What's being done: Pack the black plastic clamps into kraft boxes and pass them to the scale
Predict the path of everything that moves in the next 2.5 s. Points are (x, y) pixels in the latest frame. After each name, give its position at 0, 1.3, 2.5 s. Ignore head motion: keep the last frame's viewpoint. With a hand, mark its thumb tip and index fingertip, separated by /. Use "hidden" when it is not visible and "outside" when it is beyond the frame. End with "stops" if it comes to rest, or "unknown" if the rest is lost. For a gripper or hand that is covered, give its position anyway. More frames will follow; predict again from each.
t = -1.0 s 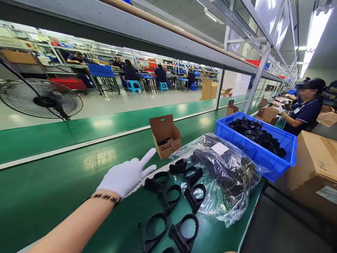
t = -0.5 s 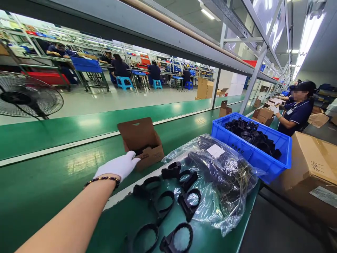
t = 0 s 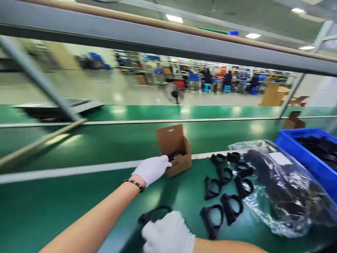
kraft cardboard box: (175, 151) (125, 247) (124, 242)
left hand: (169, 164)/(165, 167) outside/(126, 230) (124, 250)/(119, 217)
right hand: outside/(149, 250) (145, 247)/(150, 213) outside

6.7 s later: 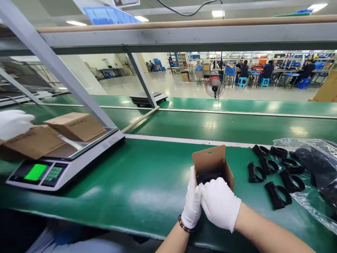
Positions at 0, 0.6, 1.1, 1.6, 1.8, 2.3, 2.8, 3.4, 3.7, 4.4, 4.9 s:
kraft cardboard box: (213, 171) (212, 171) (213, 183) (219, 186) (221, 186) (218, 181) (219, 181) (199, 174) (142, 159) hidden hidden
black plastic ring clamp: (256, 173) (256, 173) (256, 173) (256, 173) (256, 173) (256, 173) (256, 173) (256, 173) (252, 167) (229, 170) (222, 168)
left hand: (197, 186)/(191, 168) (197, 191)/(191, 169) (194, 188)/(192, 168) (214, 201)/(210, 176) (214, 205)/(215, 179) (206, 188)/(210, 177) (206, 185)/(197, 167) (210, 183)/(212, 173) (168, 159)/(168, 157) (218, 162)/(217, 154) (214, 162)/(218, 157)
right hand: (203, 198)/(202, 192) (202, 194)/(199, 181) (224, 177)/(217, 165) (220, 199)/(222, 172) (224, 202)/(222, 174) (226, 193)/(220, 187) (218, 198)/(213, 197) (221, 190)/(214, 177) (245, 172)/(247, 163) (221, 185)/(225, 175) (216, 185)/(221, 174)

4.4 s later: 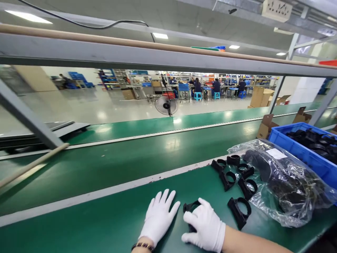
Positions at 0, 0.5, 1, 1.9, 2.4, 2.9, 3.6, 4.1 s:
kraft cardboard box: (266, 126) (266, 126) (266, 126) (266, 126) (246, 121) (229, 125) hidden hidden
black plastic ring clamp: (192, 209) (182, 210) (191, 208) (186, 213) (187, 210) (188, 208) (145, 230) outside
left hand: (177, 204)/(174, 192) (172, 205)/(177, 196) (174, 204)/(176, 195) (173, 192)/(173, 187) (233, 145)/(232, 142) (209, 145)/(206, 144) outside/(104, 246) unknown
right hand: (182, 242)/(186, 221) (171, 251)/(179, 225) (183, 232)/(185, 216) (174, 247)/(182, 226) unknown

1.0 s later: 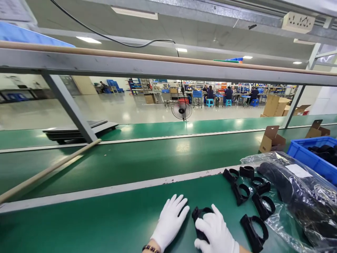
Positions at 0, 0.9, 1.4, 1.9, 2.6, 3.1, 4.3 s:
kraft cardboard box: (272, 141) (272, 141) (264, 132) (242, 136) outside hidden outside
black plastic ring clamp: (202, 216) (197, 221) (198, 218) (199, 216) (161, 232) outside hidden
left hand: (185, 209)/(187, 200) (184, 196)/(184, 191) (247, 154)/(245, 151) (222, 152)/(219, 150) outside/(123, 241) unknown
right hand: (193, 242)/(196, 225) outside/(192, 235) unknown

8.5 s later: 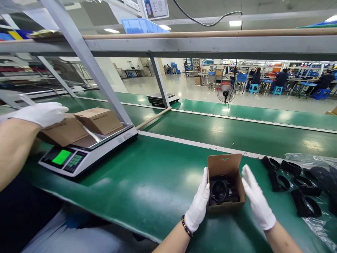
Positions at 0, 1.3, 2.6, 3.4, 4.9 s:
kraft cardboard box: (225, 184) (226, 186) (192, 164) (67, 131) (67, 131)
black plastic ring clamp: (279, 182) (279, 182) (279, 182) (248, 175) (245, 163)
left hand: (207, 187)/(205, 169) (218, 195)/(211, 174) (197, 174)/(202, 171) (227, 167)/(222, 159) (242, 144)/(240, 139)
right hand: (243, 183)/(244, 168) (238, 204)/(232, 200) (240, 188)/(236, 176) (247, 184)/(244, 177) (243, 165)/(242, 163)

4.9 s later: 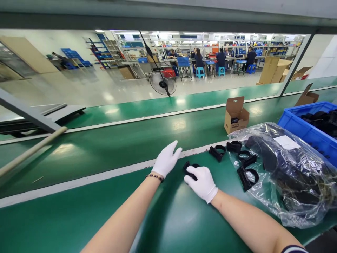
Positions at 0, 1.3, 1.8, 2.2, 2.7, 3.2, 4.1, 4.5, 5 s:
kraft cardboard box: (236, 117) (114, 241) outside outside outside outside outside outside outside
black plastic ring clamp: (192, 170) (161, 214) (139, 243) (143, 247) hidden hidden hidden hidden hidden
left hand: (182, 149)/(180, 143) outside/(106, 235) outside/(103, 242) outside/(109, 231) outside outside outside/(120, 232) outside/(117, 232) (119, 248)/(129, 226)
right hand: (187, 176)/(187, 173) (160, 239)/(148, 230) outside (168, 223)/(166, 198) outside/(154, 235) outside outside outside/(150, 237) (182, 201)/(176, 188)

